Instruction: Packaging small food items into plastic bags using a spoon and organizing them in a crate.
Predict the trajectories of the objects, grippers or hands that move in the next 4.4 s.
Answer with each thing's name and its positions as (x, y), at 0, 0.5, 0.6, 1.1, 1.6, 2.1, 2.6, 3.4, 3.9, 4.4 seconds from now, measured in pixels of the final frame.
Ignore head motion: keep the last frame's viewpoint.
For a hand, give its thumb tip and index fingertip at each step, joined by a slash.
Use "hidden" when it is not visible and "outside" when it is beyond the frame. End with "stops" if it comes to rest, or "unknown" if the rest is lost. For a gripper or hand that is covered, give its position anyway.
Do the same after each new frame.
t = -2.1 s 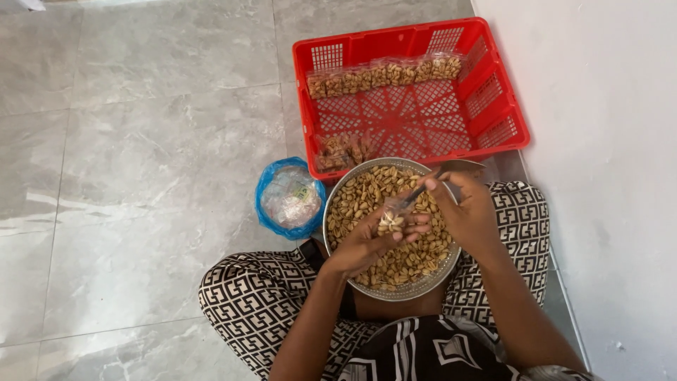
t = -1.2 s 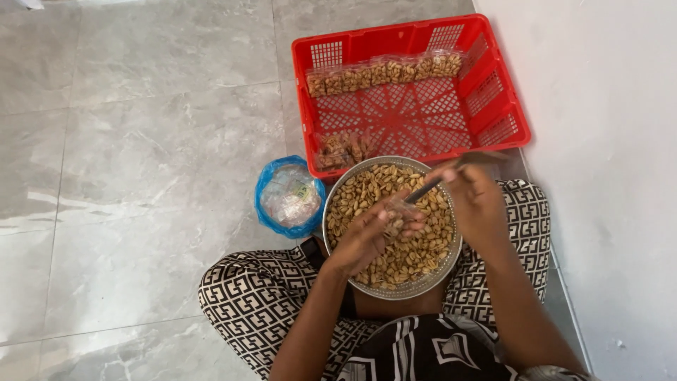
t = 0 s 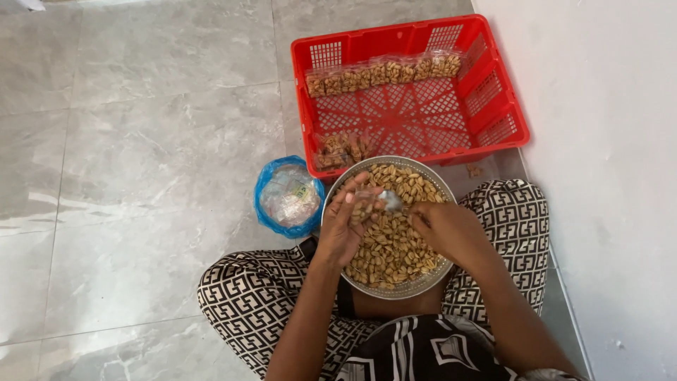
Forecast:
metal spoon: (408, 210) (409, 193) (411, 193) (427, 214) (430, 235) stops
small clear bag of nuts: (365, 206) (372, 208) (370, 207) (376, 199) (391, 212) (405, 217) (414, 218) (402, 218) (400, 214) (410, 219)
left hand: (350, 195)/(363, 176) (361, 198)/(373, 183) (358, 196)/(375, 184) (384, 208)/(387, 190) (405, 218)/(395, 197) (403, 219)/(401, 210) (422, 224)/(412, 209) (409, 226)/(399, 212) (406, 228)/(390, 214) (409, 227)/(400, 212)
right hand: (412, 219)/(412, 215) (418, 201)/(414, 194) (421, 201)/(415, 192) (432, 226)/(432, 220) (414, 214)/(408, 204) (413, 214)/(403, 210) (424, 209)/(415, 207) (414, 221)/(409, 223) (407, 231)/(404, 213) (414, 223)/(406, 215)

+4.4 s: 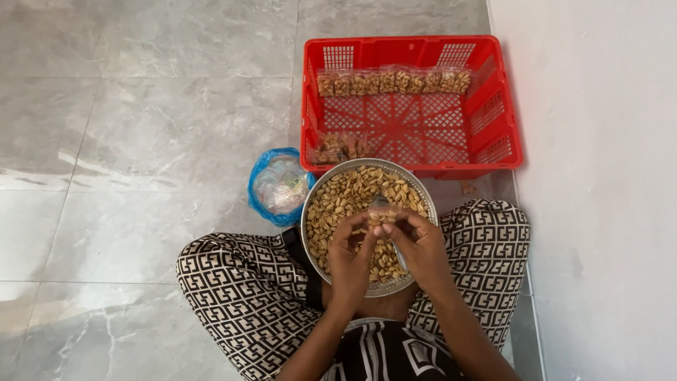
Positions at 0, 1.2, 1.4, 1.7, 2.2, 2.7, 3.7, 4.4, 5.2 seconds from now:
small clear bag of nuts: (381, 219) (376, 229) (384, 231) (386, 232) (367, 233) (377, 234) (369, 225) stops
left hand: (379, 227)/(374, 211) (388, 229)/(380, 215) (387, 223)/(386, 222) (377, 219)/(387, 225) (359, 218)/(377, 227) (370, 219)/(380, 224) (359, 216)/(355, 199) (363, 218)/(370, 222) (355, 217)/(362, 214)
right hand: (383, 222)/(378, 215) (390, 219)/(388, 224) (392, 222)/(391, 227) (397, 219)/(395, 228) (370, 222)/(377, 226) (385, 215)/(378, 226) (377, 219)/(373, 212) (382, 213)/(371, 221) (358, 228)/(365, 208)

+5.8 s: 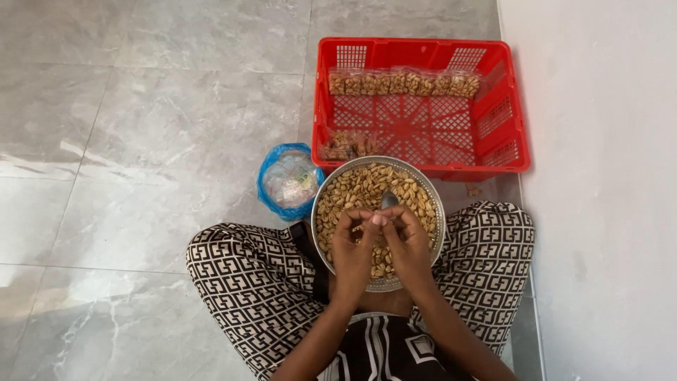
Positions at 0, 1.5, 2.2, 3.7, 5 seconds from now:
left hand: (378, 215)/(375, 214) (368, 218)/(376, 236) (367, 222)/(373, 237) (356, 226)/(361, 241) (356, 223)/(365, 239)
right hand: (382, 217)/(375, 216) (401, 209)/(402, 244) (386, 230)/(379, 253) (396, 230)/(380, 251) (364, 261)/(378, 205)

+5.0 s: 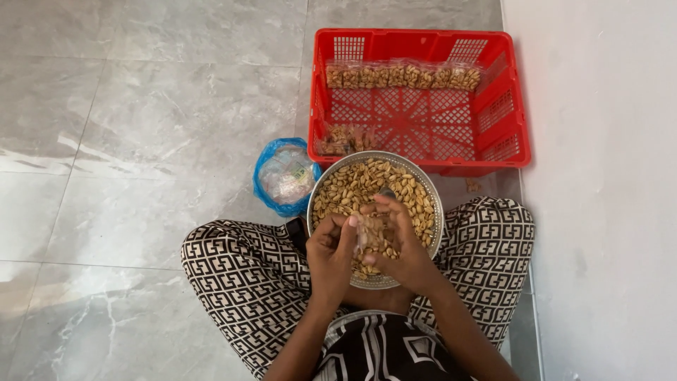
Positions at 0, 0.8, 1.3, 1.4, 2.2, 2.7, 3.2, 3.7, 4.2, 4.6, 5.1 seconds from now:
left hand: (351, 218)/(360, 235) (379, 212)/(373, 216) (379, 212)/(376, 214) (380, 212)/(376, 215) (380, 228)/(381, 228) (377, 230)/(378, 233) (383, 219)/(384, 221) (371, 209)/(371, 212) (364, 202)/(359, 186) (374, 210)/(372, 212) (366, 209)/(366, 213)
right hand: (359, 257)/(374, 200) (369, 234)/(349, 250) (362, 249)/(355, 262) (361, 254)/(353, 262) (379, 244)/(368, 253) (368, 243)/(363, 265) (362, 250)/(354, 263) (366, 256)/(357, 238) (366, 235)/(360, 210) (366, 220)/(351, 225) (363, 238)/(359, 250)

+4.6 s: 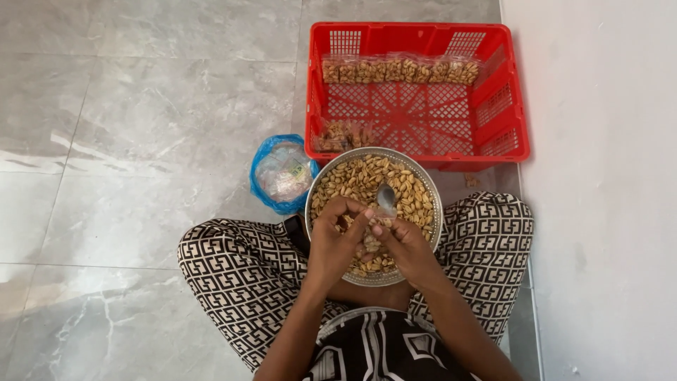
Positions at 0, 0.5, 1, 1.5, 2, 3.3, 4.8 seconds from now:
left hand: (372, 209)/(371, 211) (364, 208)/(364, 212) (357, 205)/(362, 210) (390, 216)/(382, 212) (368, 211)/(383, 217) (377, 213)/(378, 200) (398, 225)/(395, 220)
right hand: (365, 219)/(350, 225) (361, 237)/(358, 250) (369, 240)/(367, 216) (390, 214)/(386, 222) (384, 214)/(383, 217) (395, 207)/(377, 203) (401, 204)/(383, 212)

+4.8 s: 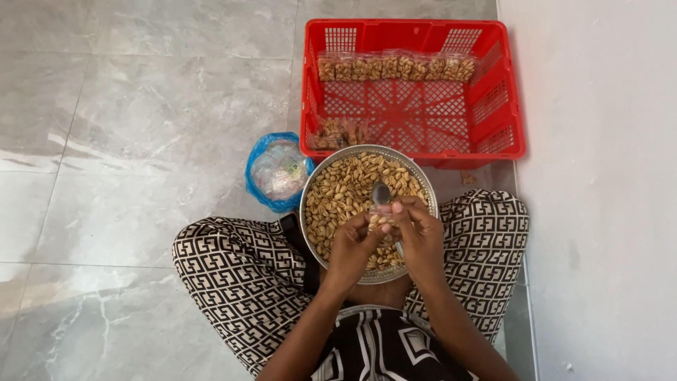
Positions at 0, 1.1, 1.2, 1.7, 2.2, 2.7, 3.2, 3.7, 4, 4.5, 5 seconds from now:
small clear bag of nuts: (383, 219) (388, 226) (387, 227) (377, 219) (377, 217) (376, 220) (372, 219) (376, 225) (372, 219) (374, 222) (368, 229)
left hand: (393, 223)/(390, 218) (369, 217)/(394, 221) (371, 215)/(399, 223) (375, 216)/(377, 204) (385, 219)/(381, 205) (371, 213)/(376, 206) (386, 224)/(375, 206) (348, 209)/(377, 210) (371, 221)/(357, 191) (377, 226)/(368, 200) (391, 234)/(386, 227)
right hand: (396, 202)/(378, 210) (405, 200)/(386, 208) (405, 204)/(385, 218) (394, 203)/(385, 214) (394, 202)/(392, 216) (392, 202)/(391, 214) (392, 205)/(390, 213) (389, 218)/(379, 218) (406, 206)/(396, 196) (389, 210)/(386, 215) (381, 215)/(380, 219)

